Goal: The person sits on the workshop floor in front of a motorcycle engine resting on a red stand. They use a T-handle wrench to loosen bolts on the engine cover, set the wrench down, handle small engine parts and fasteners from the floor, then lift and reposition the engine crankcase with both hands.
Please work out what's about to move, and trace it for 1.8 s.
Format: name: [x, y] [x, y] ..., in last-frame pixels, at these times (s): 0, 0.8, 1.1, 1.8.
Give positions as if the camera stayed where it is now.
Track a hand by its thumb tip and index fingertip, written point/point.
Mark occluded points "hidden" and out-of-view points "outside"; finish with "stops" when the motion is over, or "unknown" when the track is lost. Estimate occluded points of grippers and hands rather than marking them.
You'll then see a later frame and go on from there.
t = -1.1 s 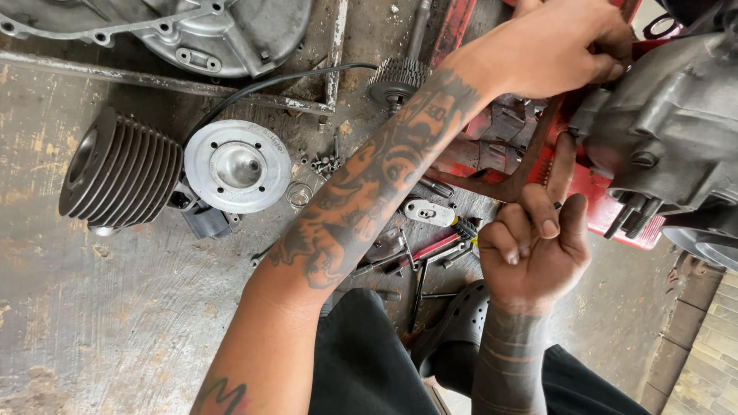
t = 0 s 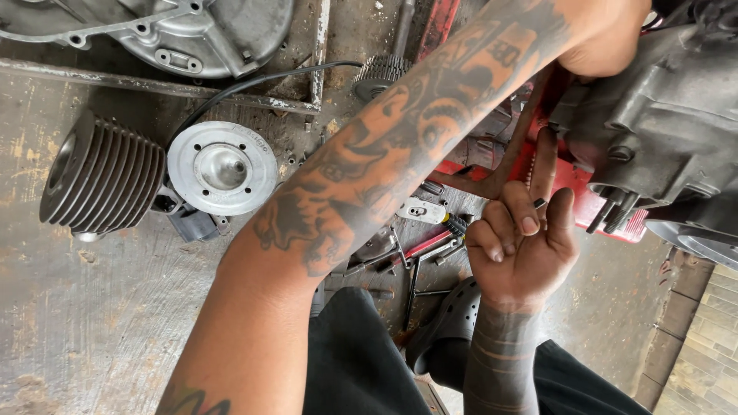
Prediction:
grey metal engine crankcase: [663, 127] outside outside outside
right hand: [568, 194]/[549, 135] [682, 372]/[717, 367] outside outside

